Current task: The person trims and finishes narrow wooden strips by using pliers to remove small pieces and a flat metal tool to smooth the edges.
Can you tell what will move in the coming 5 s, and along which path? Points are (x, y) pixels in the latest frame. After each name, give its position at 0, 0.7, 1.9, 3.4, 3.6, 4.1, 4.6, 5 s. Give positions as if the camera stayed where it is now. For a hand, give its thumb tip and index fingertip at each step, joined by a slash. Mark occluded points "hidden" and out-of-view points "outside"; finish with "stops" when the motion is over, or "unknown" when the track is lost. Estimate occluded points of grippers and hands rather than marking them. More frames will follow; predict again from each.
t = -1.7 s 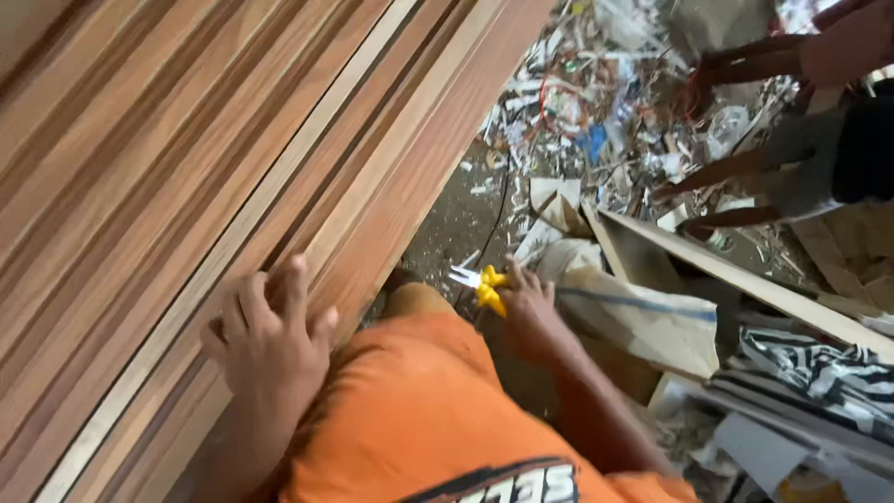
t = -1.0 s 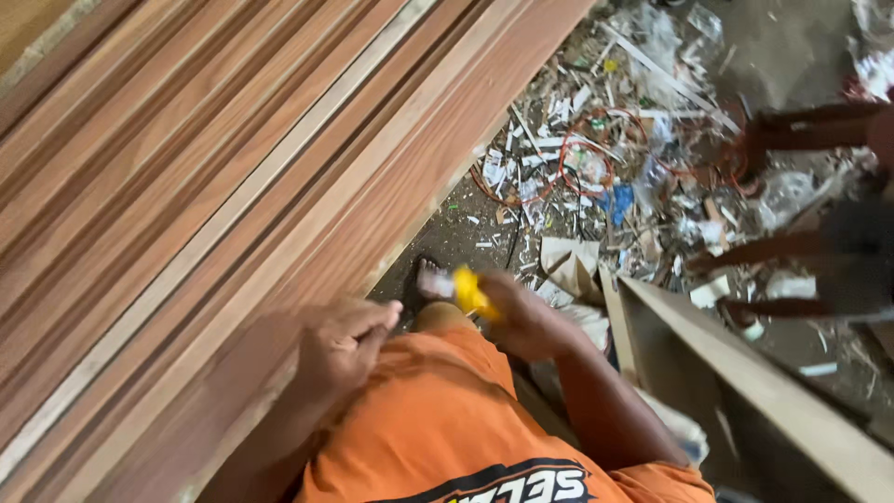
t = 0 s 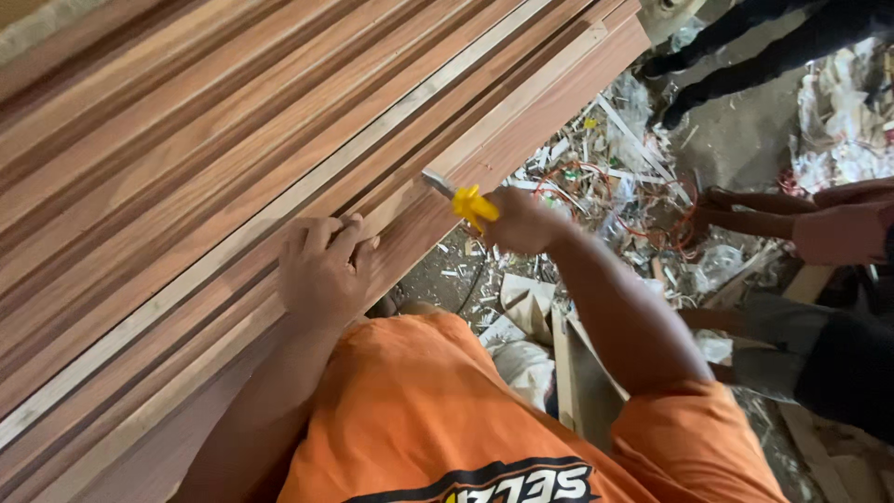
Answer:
yellow-handled pliers: (467, 203) (566, 200) (636, 45) (659, 68) (653, 69) (670, 56) (684, 89) (570, 208)
long narrow wooden strip with pale edge: (391, 207) (391, 207) (440, 155) (301, 180) (286, 159) (249, 170) stops
left hand: (370, 237)/(356, 222) (456, 205)/(431, 164) (536, 92)/(515, 78) (282, 227)/(293, 230) (288, 192)/(261, 176) (432, 141)/(413, 145) (486, 141)/(454, 131) (546, 198)/(530, 173)
right hand: (487, 226)/(482, 232) (580, 244)/(571, 216) (651, 66)/(648, 75) (658, 114)/(658, 87) (661, 104)/(663, 77) (682, 80)/(679, 84) (715, 101)/(685, 114) (598, 220)/(571, 198)

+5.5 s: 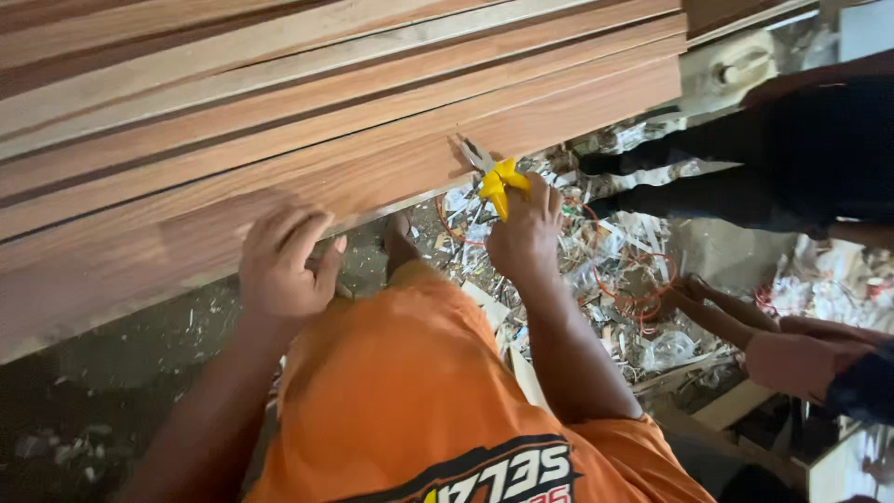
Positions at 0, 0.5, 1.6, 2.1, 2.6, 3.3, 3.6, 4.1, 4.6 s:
yellow-handled pliers: (496, 177) (488, 182) (434, 267) (314, 302) (85, 381) outside outside outside outside
left hand: (344, 242)/(338, 216) (340, 227)/(325, 192) (394, 274)/(389, 243) (166, 376)/(137, 323) outside outside outside outside unknown
right hand: (508, 231)/(508, 192) (501, 232)/(504, 202) (463, 299)/(447, 277) (354, 342)/(320, 326) (142, 419)/(97, 415) outside outside outside outside

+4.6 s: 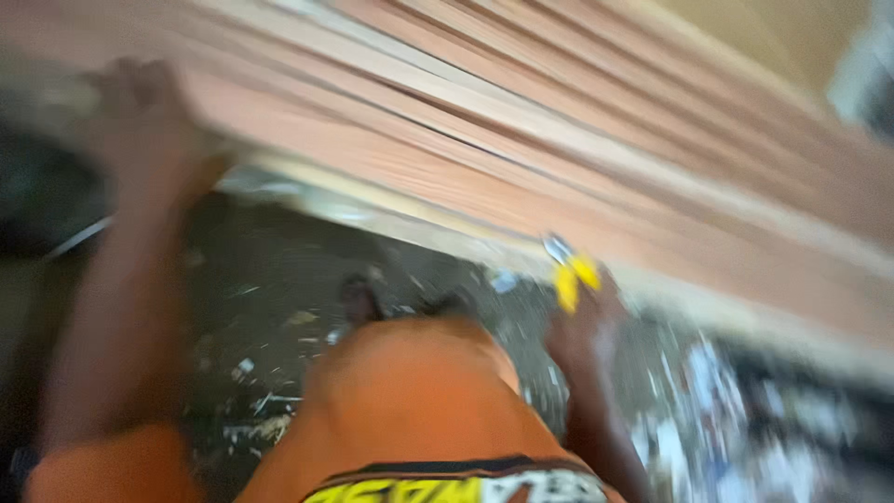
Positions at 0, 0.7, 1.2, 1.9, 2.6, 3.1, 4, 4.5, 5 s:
yellow-handled pliers: (571, 272) (541, 255) (560, 247) (555, 125) (439, 103) stops
long narrow wooden strip with pale edge: (517, 123) (517, 123) (517, 123) (517, 123) (517, 123) (517, 123) outside outside outside
left hand: (227, 160)/(153, 66) (321, 181)/(265, 98) (321, 180)/(262, 93) (473, 288)/(462, 246) (143, 424)/(142, 427) outside outside outside outside
right hand: (564, 311)/(582, 272) (530, 298)/(546, 273) (569, 289)/(570, 283) (524, 157)/(550, 128) (313, 71)/(326, 47) outside outside outside outside

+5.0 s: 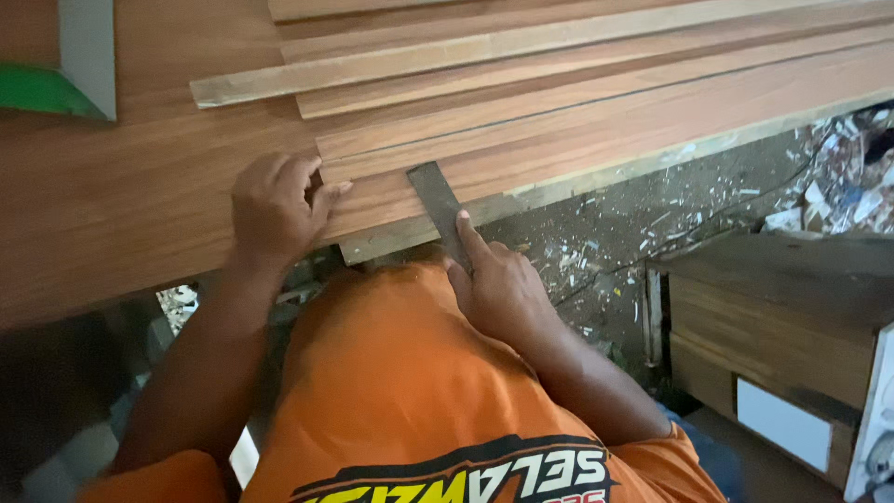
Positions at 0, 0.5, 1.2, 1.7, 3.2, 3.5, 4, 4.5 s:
flat metal blade: (444, 217) (439, 212) (436, 214) (442, 214) (373, 251) (335, 281) (120, 196) (129, 221)
left hand: (342, 181)/(318, 158) (344, 181)/(314, 161) (343, 177)/(314, 156) (340, 187)/(311, 163) (323, 130)/(299, 150) (337, 273)/(335, 214) (181, 195)/(191, 160) (201, 208)/(223, 185)
right hand: (452, 264)/(461, 221) (440, 260)/(452, 215) (433, 262)/(446, 223) (433, 263)/(442, 220) (393, 309)/(387, 262) (354, 314)/(367, 286) (5, 147)/outside outside

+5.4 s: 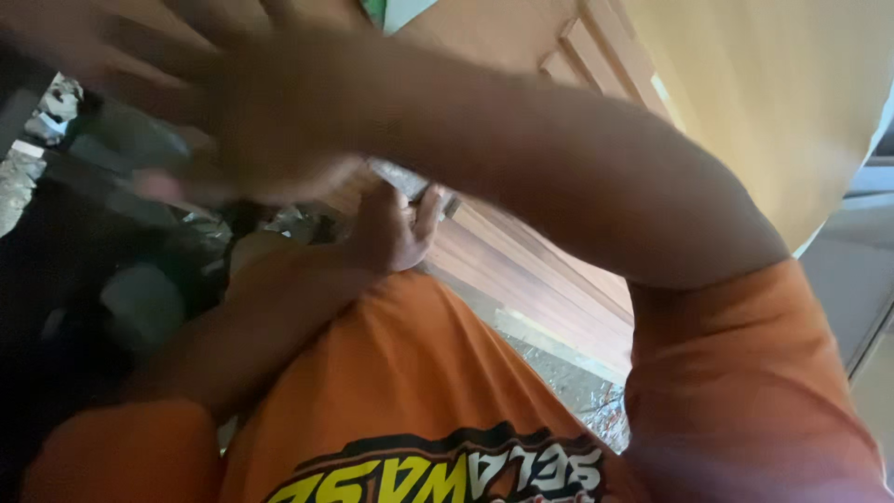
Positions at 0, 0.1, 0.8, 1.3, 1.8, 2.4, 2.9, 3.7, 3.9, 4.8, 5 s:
flat metal blade: (405, 182) (404, 170) (362, 159) (327, 150) (367, 191) (370, 191) (374, 193) (397, 210) (398, 207) (404, 236) (390, 227)
left hand: (436, 195)/(399, 215) (433, 191)/(426, 186) (368, 207)/(353, 202) (374, 155)/(345, 169) (358, 224)/(328, 168) (378, 217)/(345, 166) (397, 212)/(354, 180) (409, 234)/(368, 204) (411, 233)/(369, 210) (403, 228)/(374, 237) (406, 253)/(358, 235)

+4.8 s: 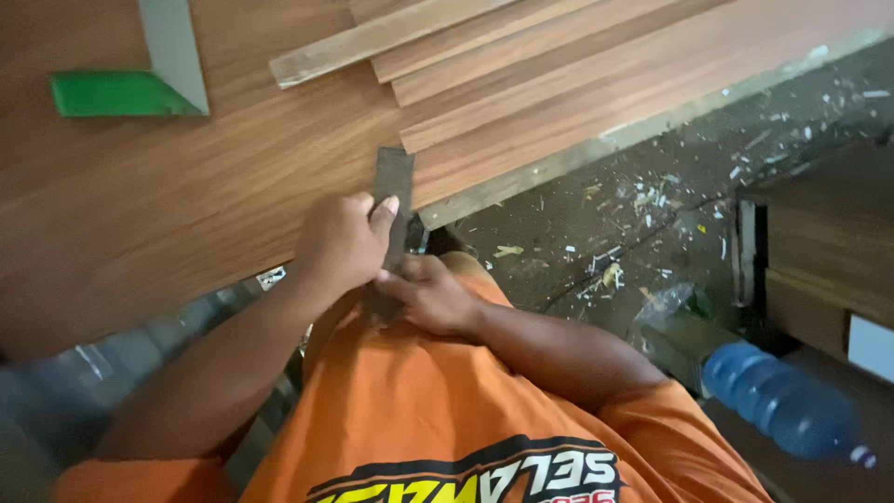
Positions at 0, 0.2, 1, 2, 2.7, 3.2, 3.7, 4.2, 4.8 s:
flat metal blade: (390, 217) (378, 207) (369, 193) (362, 191) (323, 186) (327, 169) (333, 160) (330, 163) (340, 163)
left hand: (388, 207)/(365, 225) (396, 234)/(345, 230) (352, 201)/(325, 225) (367, 219)/(327, 208) (286, 191)/(277, 197) (304, 173)/(250, 211) (303, 159)/(256, 208) (334, 181)/(291, 140) (347, 196)/(301, 156)
right hand: (357, 278)/(376, 301) (347, 276)/(346, 283) (315, 280)/(319, 309) (309, 269)/(311, 278) (260, 253)/(264, 270) (458, 147)/(481, 91) (449, 124)/(482, 86) (454, 122)/(487, 84) (463, 124)/(495, 86)

